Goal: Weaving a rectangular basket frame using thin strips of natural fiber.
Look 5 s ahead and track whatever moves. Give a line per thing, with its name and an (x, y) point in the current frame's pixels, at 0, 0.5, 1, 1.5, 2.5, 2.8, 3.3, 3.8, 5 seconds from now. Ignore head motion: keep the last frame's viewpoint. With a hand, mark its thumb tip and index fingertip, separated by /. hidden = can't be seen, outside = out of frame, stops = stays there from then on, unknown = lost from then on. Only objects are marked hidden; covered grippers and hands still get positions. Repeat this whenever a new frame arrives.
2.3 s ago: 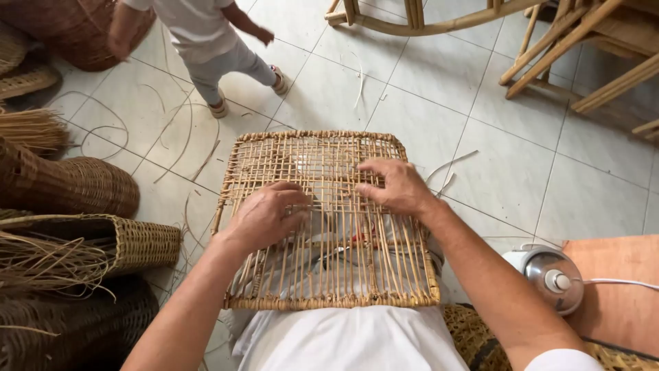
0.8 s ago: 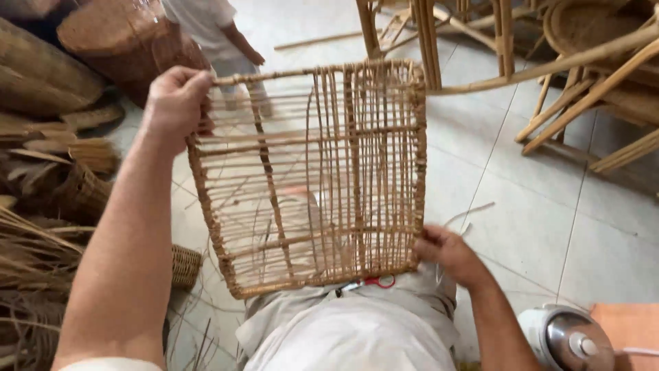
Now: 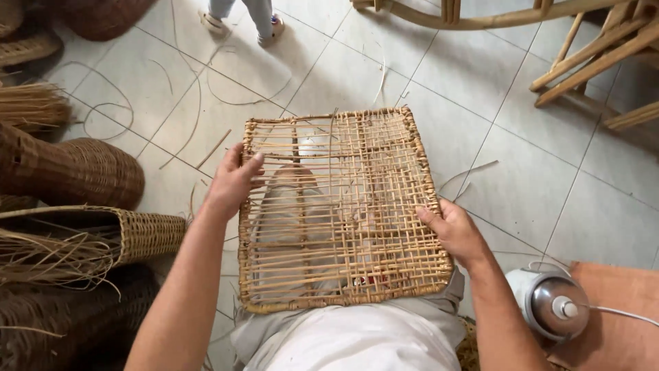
rectangular woven rattan basket frame: (340, 208) (324, 203) (334, 207) (342, 204) stops
left hand: (257, 155)/(235, 147) (281, 186)/(249, 141) (293, 201)/(276, 154) (342, 251)/(342, 237) (336, 255)/(346, 239) (336, 254)/(348, 238) (340, 253)/(346, 235) (332, 181)/(328, 175) (337, 220)/(338, 192)
right hand: (414, 205)/(418, 213) (353, 187)/(348, 167) (360, 195)/(351, 180) (353, 200)/(352, 180) (349, 193)/(351, 174) (345, 195)/(350, 173) (380, 170)/(378, 149) (364, 186)/(369, 158) (342, 227)/(344, 186)

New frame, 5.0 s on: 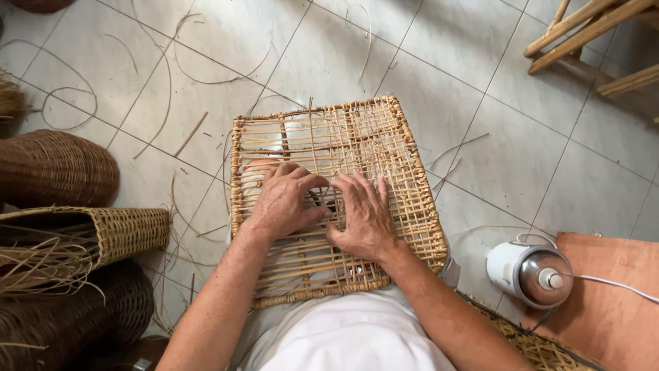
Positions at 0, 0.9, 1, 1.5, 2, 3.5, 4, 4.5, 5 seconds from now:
rectangular woven rattan basket frame: (332, 198) (332, 197) (332, 197) (331, 199) (334, 205) (331, 207) (334, 206) (333, 209) (332, 212)
left hand: (325, 216)/(325, 186) (328, 214)/(325, 185) (327, 215)/(325, 184) (327, 216)/(326, 187) (328, 251)/(322, 236) (332, 272)/(331, 265) (336, 276)/(335, 273) (335, 282)/(331, 280) (309, 228)/(312, 219)
right hand: (331, 226)/(331, 182) (339, 247)/(334, 199) (348, 250)/(339, 206) (335, 270)/(337, 217) (339, 275)/(340, 213) (349, 262)/(346, 261) (349, 263)/(349, 261) (349, 268)/(347, 268) (354, 246)/(345, 237)

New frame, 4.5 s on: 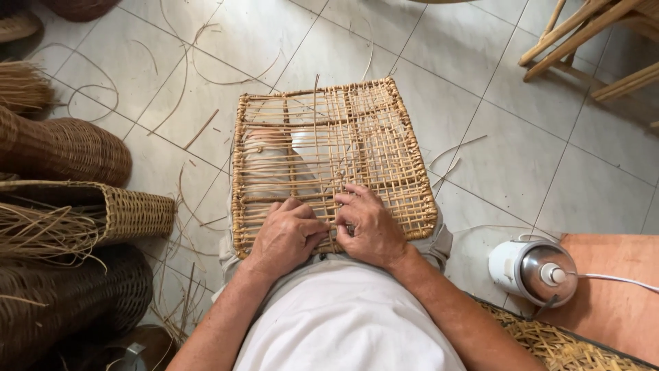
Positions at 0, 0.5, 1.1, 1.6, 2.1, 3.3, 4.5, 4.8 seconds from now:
left hand: (327, 237)/(323, 236) (304, 185)/(307, 177) (318, 189)/(314, 167) (316, 198)/(317, 173) (314, 185)/(307, 167) (232, 171)/(219, 144) (310, 178)/(307, 143) (313, 179)/(306, 147)
right hand: (341, 226)/(339, 224) (346, 202)/(337, 193) (322, 204)/(320, 165) (466, 190)/(477, 172) (423, 279)/(421, 279) (412, 123)/(423, 93) (343, 206)/(317, 197) unknown

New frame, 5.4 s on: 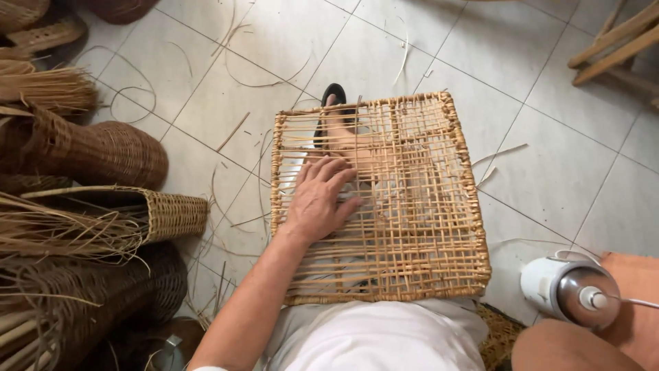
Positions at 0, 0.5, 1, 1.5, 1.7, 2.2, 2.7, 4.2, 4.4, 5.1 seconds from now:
left hand: (359, 206)/(355, 174) (362, 207)/(358, 174) (359, 210)/(357, 178) (359, 210)/(356, 180) (360, 209)/(356, 179) (355, 223)/(356, 181) (361, 222)/(357, 180) stops

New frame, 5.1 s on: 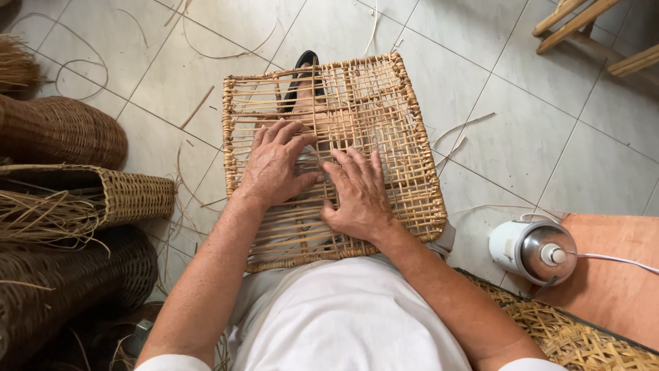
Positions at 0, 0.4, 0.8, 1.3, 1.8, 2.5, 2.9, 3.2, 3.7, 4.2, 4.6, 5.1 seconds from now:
left hand: (322, 180)/(314, 139) (326, 181)/(315, 139) (325, 181)/(314, 140) (324, 180)/(315, 139) (321, 198)/(318, 140) (324, 199)/(320, 138) (324, 200)/(321, 138) (324, 183)/(323, 136) (332, 178)/(323, 133) (326, 178)/(322, 142) (320, 162)/(319, 148) (319, 156)/(324, 149)
right hand: (328, 205)/(323, 162) (337, 212)/(325, 174) (335, 231)/(326, 176) (337, 221)/(330, 172) (334, 217)/(331, 160) (349, 205)/(342, 171) (326, 201)/(332, 161) (333, 202)/(334, 153) (335, 202)/(334, 153) (351, 179)/(345, 154) (330, 176)/(335, 149) (328, 174)/(338, 148)

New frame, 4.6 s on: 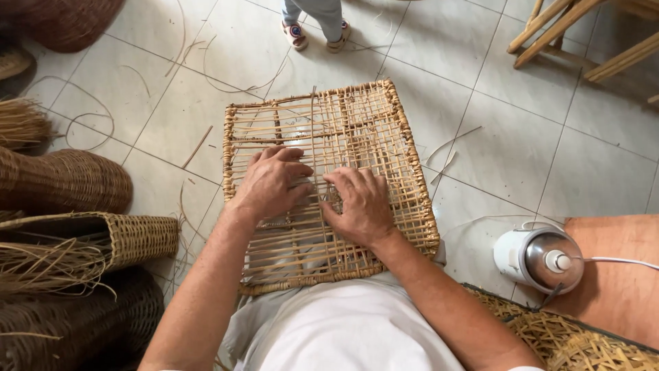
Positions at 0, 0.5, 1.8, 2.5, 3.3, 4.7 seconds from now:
left hand: (311, 191)/(310, 178) (310, 185)/(314, 178) (326, 246)/(323, 232) (326, 255)/(329, 231) stops
right hand: (321, 204)/(323, 178) (319, 202)/(326, 177) (352, 186)/(343, 173) (349, 188)/(338, 179) (351, 186)/(341, 179) (317, 168)/(328, 145)

